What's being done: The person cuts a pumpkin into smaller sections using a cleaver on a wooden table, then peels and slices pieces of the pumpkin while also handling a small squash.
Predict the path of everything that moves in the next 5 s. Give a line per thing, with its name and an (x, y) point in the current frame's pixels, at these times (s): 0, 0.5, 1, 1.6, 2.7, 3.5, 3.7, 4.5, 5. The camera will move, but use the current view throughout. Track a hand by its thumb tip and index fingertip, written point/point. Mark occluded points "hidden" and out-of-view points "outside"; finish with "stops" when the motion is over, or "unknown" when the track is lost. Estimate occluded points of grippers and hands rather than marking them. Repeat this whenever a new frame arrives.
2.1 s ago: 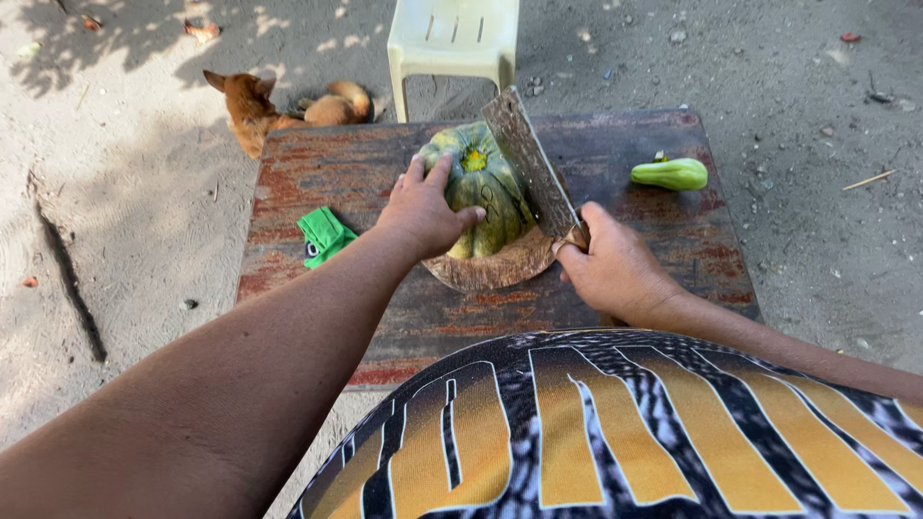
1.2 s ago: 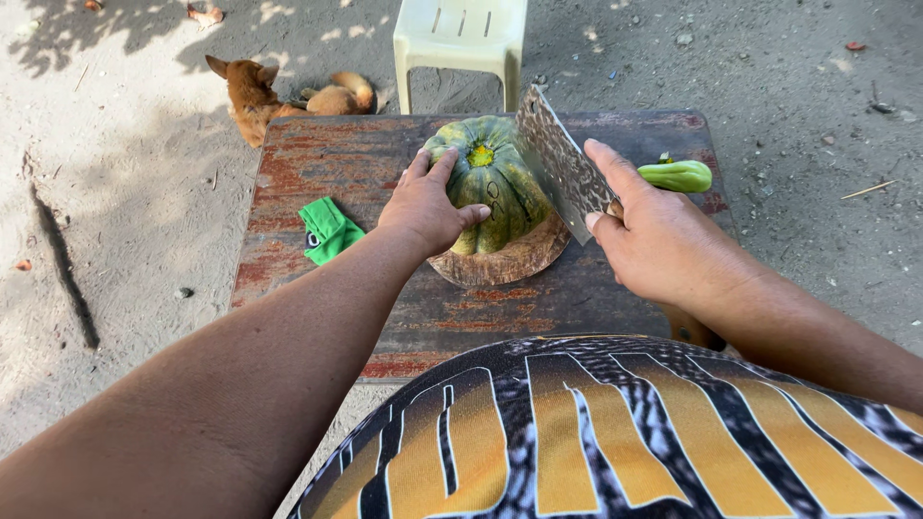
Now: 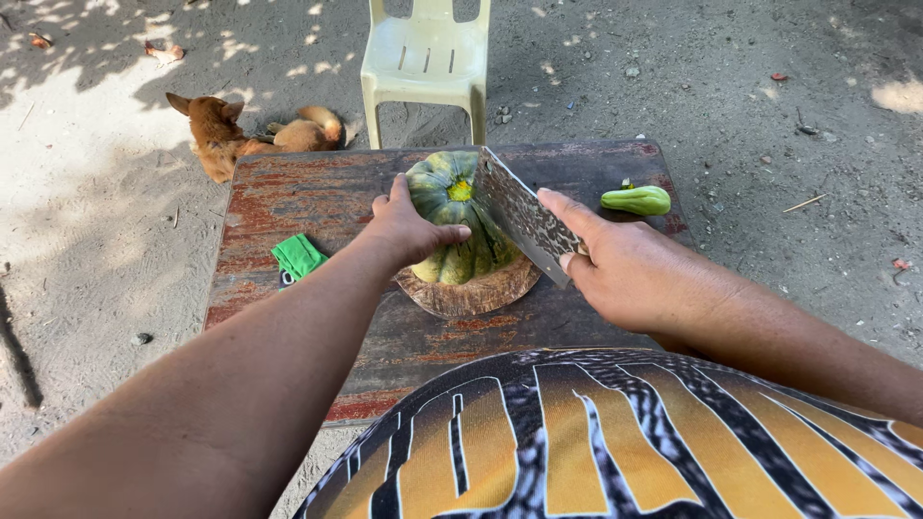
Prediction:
green ribbed pumpkin: (461, 216) (465, 218) (451, 212) (466, 218) (482, 199) (476, 239) (466, 227) (478, 219) (483, 231)
cleaver with wooden handle: (531, 219) (536, 185) (514, 205) (547, 178) (588, 148) (554, 166) (526, 152) (548, 202) (554, 236)
left hand: (471, 235)/(393, 172) (463, 231)/(400, 172) (450, 299)/(431, 188) (463, 241)/(373, 212) (477, 240)/(407, 188) (455, 296)/(428, 219) (442, 284)/(389, 217) (481, 284)/(422, 178) (483, 233)/(415, 184)
right hand: (573, 264)/(554, 185) (562, 257)/(586, 254) (532, 269)/(539, 269) (550, 207)/(549, 195) (587, 184)/(597, 185) (563, 223)/(564, 217) (539, 217)/(548, 207) (577, 255)/(581, 222) (597, 285)/(618, 273)

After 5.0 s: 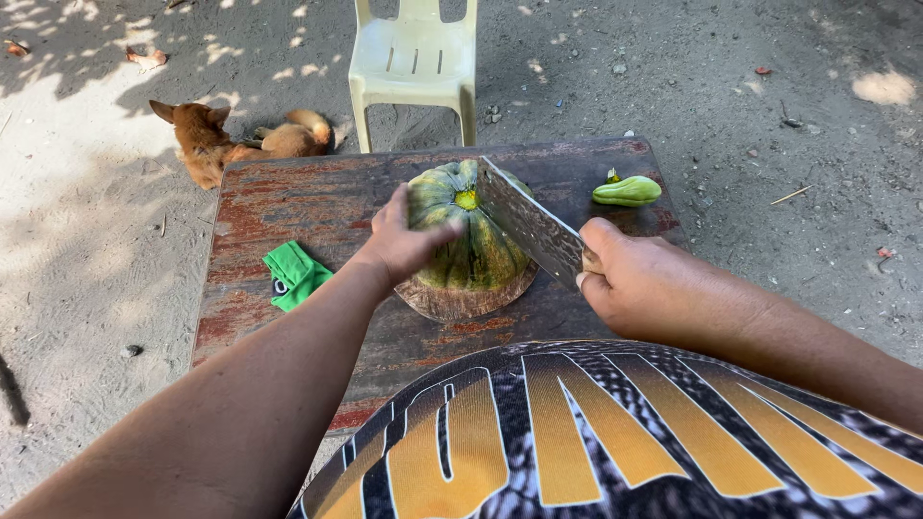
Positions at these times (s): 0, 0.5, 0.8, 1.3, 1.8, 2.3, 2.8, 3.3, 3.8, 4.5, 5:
cleaver with wooden handle: (537, 231) (538, 238) (539, 236) (536, 226) (527, 235) (526, 256) (531, 257) (517, 258) (513, 262) (501, 249) (493, 255)
left hand: (465, 230)/(395, 182) (459, 207)/(383, 198) (463, 209)/(386, 198) (464, 211)/(387, 197) (455, 200)/(386, 201) (439, 187)/(389, 191) (438, 194)/(393, 207) (502, 115)/(454, 124) (571, 180)/(520, 165) (556, 172)/(518, 139) (532, 154)/(506, 109)
right hand: (581, 279)/(601, 266) (577, 298)/(601, 273) (584, 295)/(601, 271) (571, 273)/(591, 258) (565, 298)/(588, 284) (557, 331)/(576, 312) (553, 329)/(574, 318) (543, 325)/(563, 314) (535, 323)/(559, 304) (518, 295)/(541, 298) (509, 296)/(533, 301)

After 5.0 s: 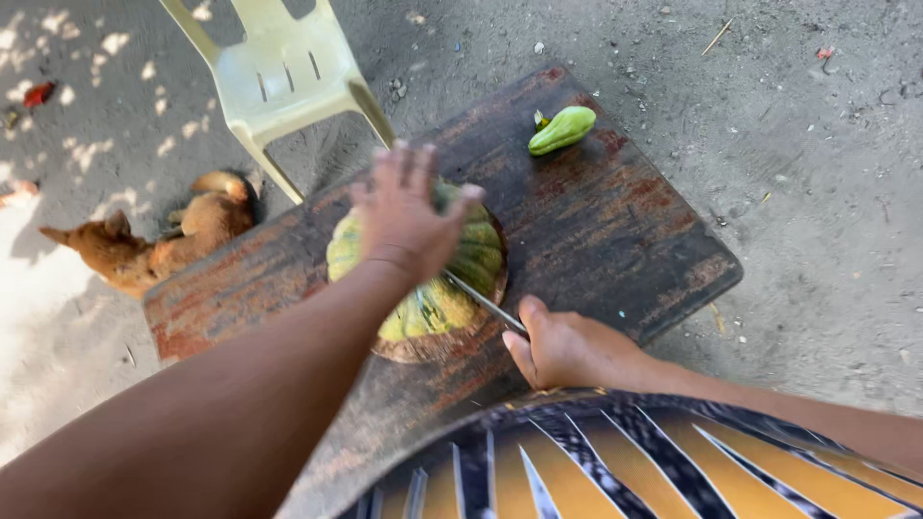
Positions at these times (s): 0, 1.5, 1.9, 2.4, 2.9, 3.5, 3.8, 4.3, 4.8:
green ribbed pumpkin: (425, 274) (439, 265) (439, 252) (441, 256) (395, 289) (408, 266) (442, 249) (502, 311) (525, 289)
cleaver with wooden handle: (479, 298) (480, 241) (483, 236) (480, 219) (380, 240) (445, 222) (483, 253) (565, 260) (616, 226)
left hand: (477, 184)/(429, 136) (486, 318)/(367, 221) (475, 314)/(367, 223) (502, 289)/(371, 243) (424, 297)/(384, 265) (445, 288)/(373, 244) (476, 291)/(377, 244) (528, 336)/(437, 253) (546, 327)/(478, 245)
right hand: (512, 338)/(538, 329) (537, 290)/(548, 273) (532, 266)/(547, 255) (524, 226)/(532, 208) (465, 266)/(466, 233) (509, 291)/(528, 294) (514, 295)/(526, 295) (635, 335)/(673, 327) (616, 304)/(643, 312)

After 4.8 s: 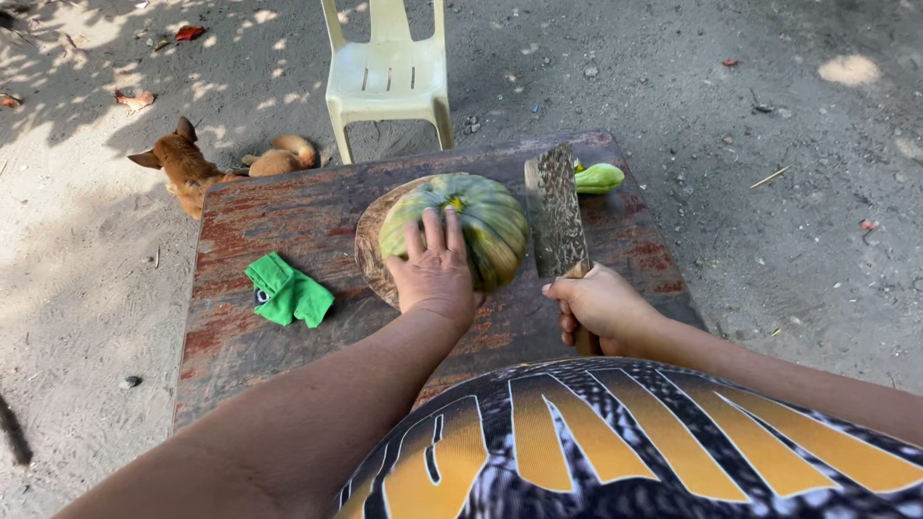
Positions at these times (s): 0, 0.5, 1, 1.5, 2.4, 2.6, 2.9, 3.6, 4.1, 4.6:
green ribbed pumpkin: (461, 228) (465, 245) (451, 241) (439, 238) (440, 228) (441, 228) (440, 229) (441, 239) stops
cleaver with wooden handle: (558, 219) (555, 223) (529, 179) (511, 215) (505, 223) (500, 222) (494, 214) (489, 221) (484, 230) (479, 234)
left hand: (482, 296)/(445, 203) (423, 224)/(392, 244) (441, 242)/(423, 268) (431, 220)/(421, 252) (429, 209)/(415, 242) (433, 211)/(416, 244) (435, 213)/(410, 251) (430, 150)/(364, 160) (497, 153)/(479, 157) (492, 156)/(479, 154)
right hand: (542, 287)/(561, 299) (544, 298)/(554, 301) (534, 235)/(550, 245) (535, 266)/(561, 293) (531, 272)/(558, 273) (529, 272)/(557, 271) (526, 265)/(555, 259) (528, 264)/(557, 257) (506, 273)/(538, 267) (495, 277)/(528, 270)

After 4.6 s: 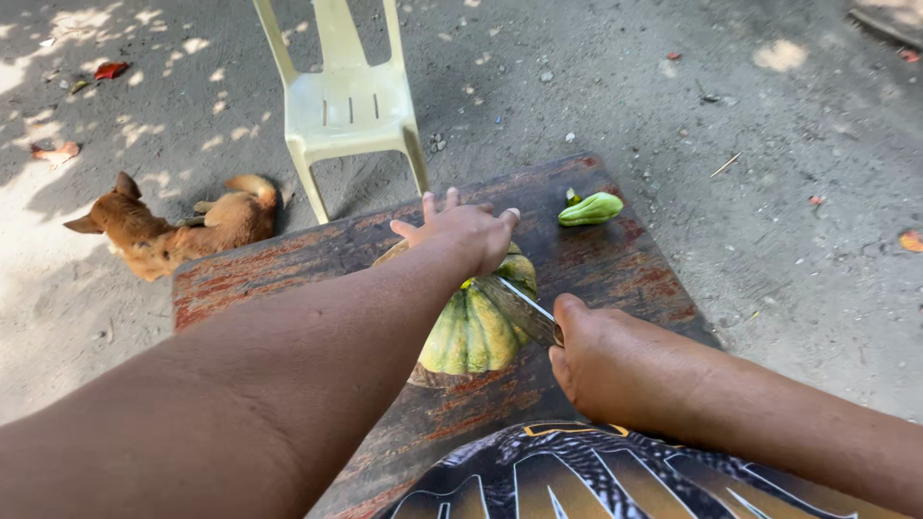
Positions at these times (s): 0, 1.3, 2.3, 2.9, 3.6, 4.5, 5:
green ribbed pumpkin: (473, 310) (473, 310) (459, 279) (457, 290) (472, 253) (454, 249) (469, 253)
cleaver with wooden handle: (519, 306) (522, 320) (505, 297) (503, 317) (518, 259) (486, 240) (567, 257)
left hand: (509, 211)/(487, 203) (587, 240)/(528, 256) (477, 204)/(451, 186) (436, 205)/(407, 239) (488, 335)/(413, 223) (472, 289)/(440, 250) (491, 313)/(418, 239)
right hand: (547, 354)/(577, 340) (558, 382)/(585, 360) (552, 372)/(565, 356) (541, 399)/(556, 389) (523, 299)/(543, 293) (498, 298)/(504, 281) (577, 319)/(589, 312)

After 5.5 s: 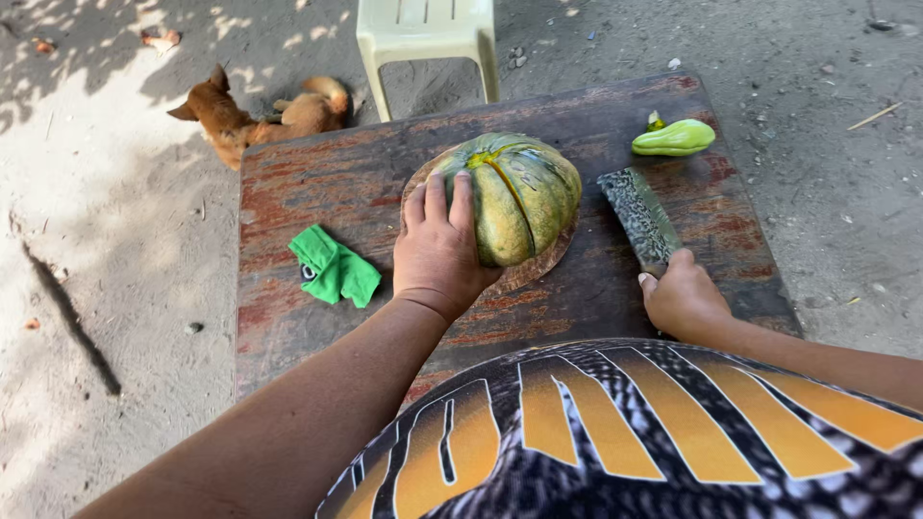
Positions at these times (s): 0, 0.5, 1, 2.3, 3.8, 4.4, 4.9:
green ribbed pumpkin: (502, 199) (495, 216) (508, 194) (348, 217) (357, 233) stops
cleaver with wooden handle: (642, 223) (644, 267) (644, 267) (644, 267) (659, 226) (671, 209) (626, 237)
orange pumpkin wedge: hidden hidden (556, 254) (525, 261) (489, 207) (484, 224) (484, 245)
left hand: (502, 271)/(460, 173) (499, 277)/(476, 184) (508, 268)/(461, 159) (365, 284)/(339, 219) (536, 218)/(463, 242) (487, 236)/(469, 251) (469, 199)/(465, 246)
right hand: (640, 275)/(676, 266) (492, 163)/(513, 210) (561, 210)/(561, 213) (552, 212)/(528, 219) (645, 297)/(676, 274) (613, 257)/(622, 263) (587, 268)/(594, 274)

